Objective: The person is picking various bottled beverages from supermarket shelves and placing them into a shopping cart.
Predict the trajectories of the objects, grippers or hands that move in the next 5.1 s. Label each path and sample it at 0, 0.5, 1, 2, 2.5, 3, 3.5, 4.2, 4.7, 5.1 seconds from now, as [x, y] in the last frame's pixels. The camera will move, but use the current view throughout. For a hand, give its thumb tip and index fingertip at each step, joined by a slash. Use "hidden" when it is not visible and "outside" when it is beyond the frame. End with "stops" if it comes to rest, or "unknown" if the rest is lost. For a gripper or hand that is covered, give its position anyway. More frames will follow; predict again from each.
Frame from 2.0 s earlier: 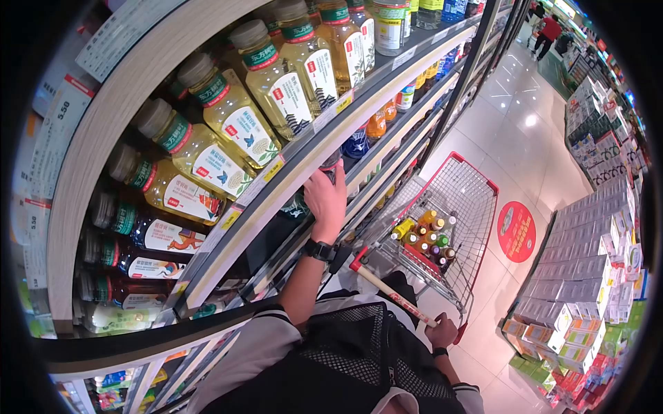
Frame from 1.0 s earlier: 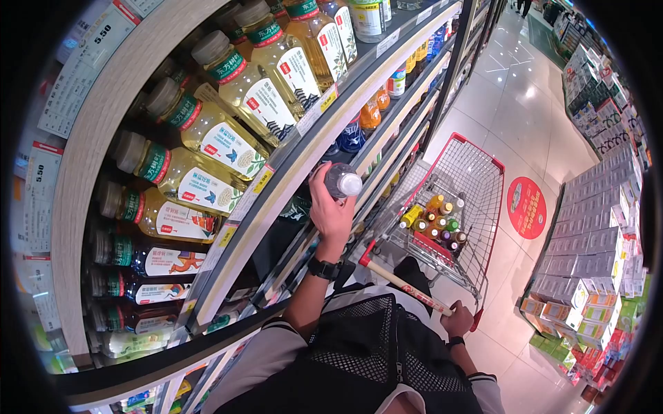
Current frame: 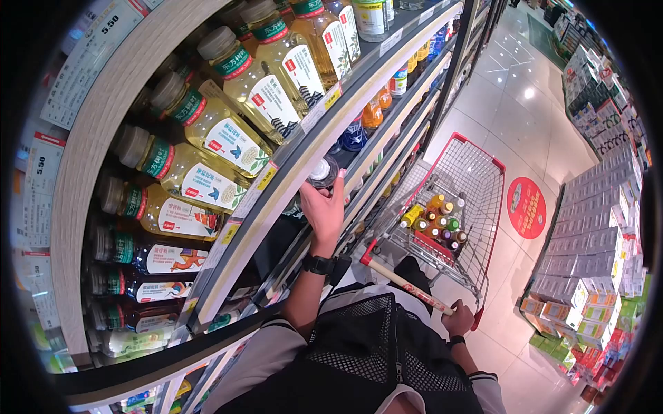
red-trimmed wire shopping cart: [442, 218] [443, 219] [443, 217] [452, 212] [454, 210] stops
left hand: [343, 168]/[309, 161] [340, 158]/[303, 150] [337, 156]/[309, 152] [403, 215]/[397, 190] [396, 235]/[388, 217] [396, 235]/[390, 218] [386, 237]/[378, 223] [381, 234]/[376, 233] stops

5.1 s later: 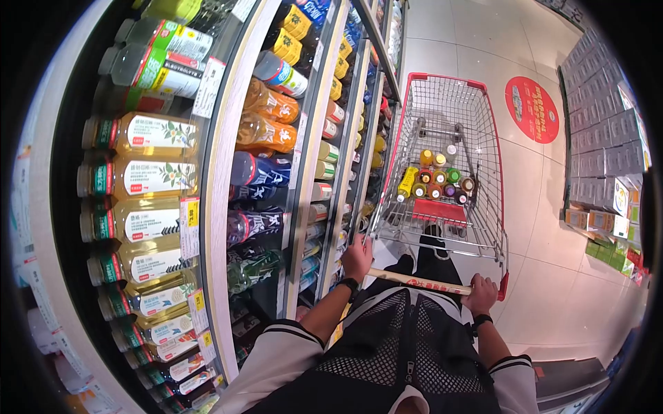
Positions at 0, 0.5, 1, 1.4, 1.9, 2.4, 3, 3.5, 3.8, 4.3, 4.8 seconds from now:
red-trimmed wire shopping cart: [443, 172] [453, 167] [449, 168] [446, 170] [446, 170] [449, 172] [452, 175] [427, 189] [420, 194] [422, 201] [420, 213]
pale clear drink bottle with white cap: [451, 153] [451, 153] [451, 153] [453, 151] [455, 153] [461, 144] [426, 168] [265, 343] [255, 334] hidden hidden
left hand: [369, 236]/[364, 237] [414, 215]/[410, 199] [451, 159]/[449, 138] [455, 157]/[455, 142] [457, 159]/[456, 144] [465, 153]/[465, 137] [446, 180]/[423, 144] [278, 336]/[243, 343] [266, 333]/[237, 338] [242, 321]/[230, 317] [258, 326]/[234, 329]
right hand: [470, 287]/[474, 283] [470, 288]/[476, 285] [469, 282]/[473, 288] [468, 284]/[470, 291] [467, 283]/[472, 289] [467, 281]/[472, 287] [469, 284]/[472, 286] [471, 282]/[474, 279] [470, 280]/[474, 278] [467, 287]/[470, 280] [465, 300]/[468, 297]

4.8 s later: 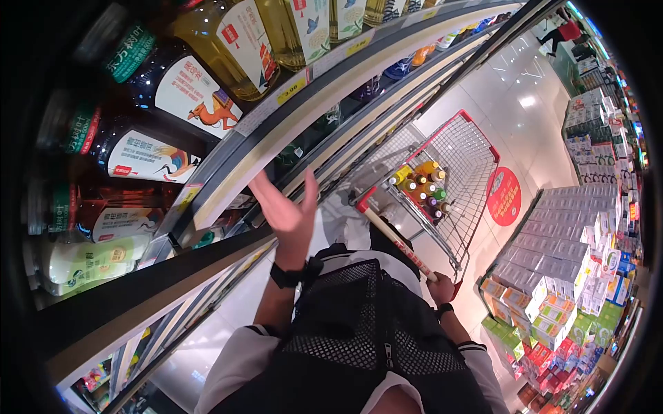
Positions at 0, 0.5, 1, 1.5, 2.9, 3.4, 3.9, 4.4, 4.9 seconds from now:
red-trimmed wire shopping cart: [430, 186] [435, 209] [431, 228] [414, 270] [328, 341] [306, 342] [296, 326] [303, 320] [296, 317]
white milk tea bottle with blue label: hidden hidden hidden hidden hidden [300, 329] [300, 329] [300, 329] [300, 315]
left hand: [304, 157]/[266, 141] [374, 257]/[376, 244] [366, 263]/[371, 254] [346, 303]/[351, 290] [269, 359]/[274, 352] [250, 374]/[251, 370] [236, 378]/[236, 373] [296, 318]/[295, 308] [294, 316]/[301, 302]
right hand: [428, 276]/[429, 276] [421, 297]/[423, 295] [421, 299]/[424, 296] [406, 327]/[410, 321] [322, 391]/[323, 386] [301, 398]/[303, 395] [281, 399]/[284, 396] [276, 400]/[277, 396] [299, 319]/[308, 308]

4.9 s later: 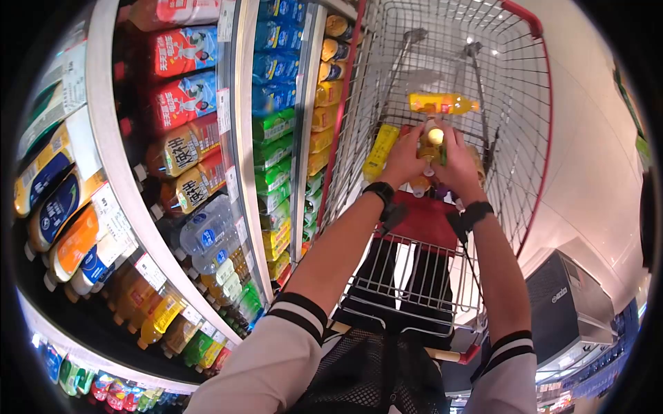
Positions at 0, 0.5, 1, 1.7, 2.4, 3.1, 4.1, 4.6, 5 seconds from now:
red-trimmed wire shopping cart: [430, 155] [430, 155] [430, 155] [430, 155] [430, 155] [418, 162] [418, 151] [389, 181] [392, 210]
white milk tea bottle with blue label: [432, 143] [432, 156] [285, 353] [126, 317] [112, 283] [117, 283] stops
orange juice bottle with yellow cap: [442, 103] [442, 103] [442, 103] [442, 103] [442, 103] [442, 103] [448, 122] [413, 230] [186, 376]
left hand: [424, 155]/[422, 123] [414, 192]/[416, 161] [301, 318]/[264, 296] [151, 319]/[118, 301] [154, 285]/[127, 270] [308, 262]/[290, 249] [309, 258]/[296, 251] [307, 263]/[292, 252] [245, 345]/[204, 335]
right hand: [435, 154]/[439, 121] [431, 163]/[439, 139] [291, 341]/[291, 332] [123, 345]/[105, 337] [120, 322]/[101, 317] [439, 179]/[441, 175] [448, 107]/[464, 105] [407, 215]/[439, 198] [193, 370]/[168, 373]

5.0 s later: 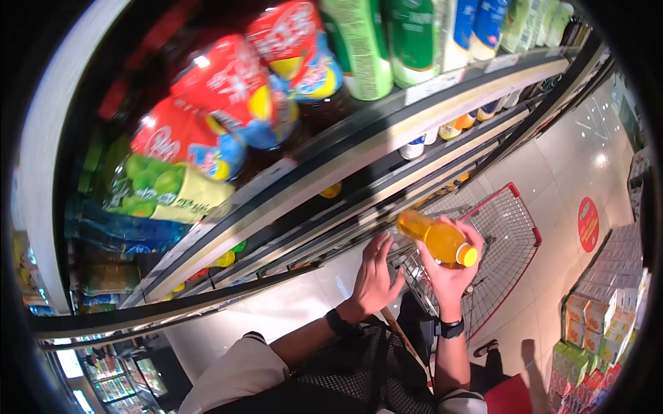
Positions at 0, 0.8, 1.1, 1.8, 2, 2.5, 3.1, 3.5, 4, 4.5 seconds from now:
red-trimmed wire shopping cart: [479, 259] [479, 259] [479, 259] [463, 264] [462, 266] [469, 264] [477, 252] [474, 252] [456, 270] [456, 270]
orange juice bottle with yellow cap: [436, 238] [369, 193] [345, 178] stops
tea bottle with beige label: [467, 287] [467, 287] [467, 287] [467, 287] [467, 287] [467, 287] [461, 287] [471, 288] [470, 287] [292, 249]
left hand: [400, 269]/[388, 234] [368, 223]/[330, 184] [362, 241]/[340, 210] [383, 276]/[379, 254] [378, 276]/[380, 256] [372, 268]/[375, 255] [369, 262]/[371, 255] [370, 262]/[376, 254] [381, 281]/[381, 255] [305, 270]/[274, 238]
right hand: [420, 242]/[457, 221] [336, 175]/[345, 150] [355, 194]/[366, 167] [427, 337]/[437, 324] [430, 338]/[439, 325] [455, 312]/[453, 308] [458, 280]/[467, 283] [473, 277]/[476, 280] [465, 300]/[485, 288] [287, 267]/[291, 233]

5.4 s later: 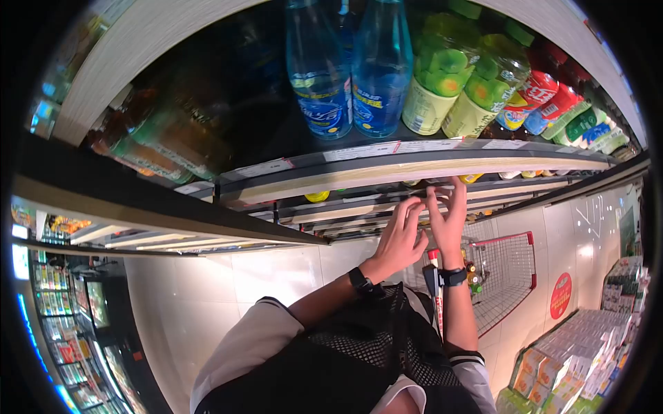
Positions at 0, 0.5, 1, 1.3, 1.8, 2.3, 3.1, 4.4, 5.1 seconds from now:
red-trimmed wire shopping cart: [489, 279] [489, 279] [488, 281] [490, 280] [500, 269] [498, 263] [483, 277] stops
tea bottle with beige label: [431, 182] [418, 173] stops
green soda bottle: [474, 288] [474, 288] [474, 288] [474, 288] [474, 288] [474, 287] [493, 278] [367, 188] [359, 188]
left hand: [425, 231]/[422, 201] [415, 285]/[432, 268] [422, 285]/[440, 274] [430, 285]/[436, 280] [432, 280]/[434, 272] [436, 273]/[438, 267] [451, 272]/[458, 239] [374, 197]/[349, 177] [371, 209]/[353, 180]
right hand: [433, 187]/[447, 172] [447, 318]/[450, 314] [437, 340]/[448, 334] [445, 342]/[445, 341] [475, 297]/[479, 298] [475, 287]/[477, 292] [499, 295]/[504, 295] [372, 183]/[388, 161] [392, 206]/[397, 183]

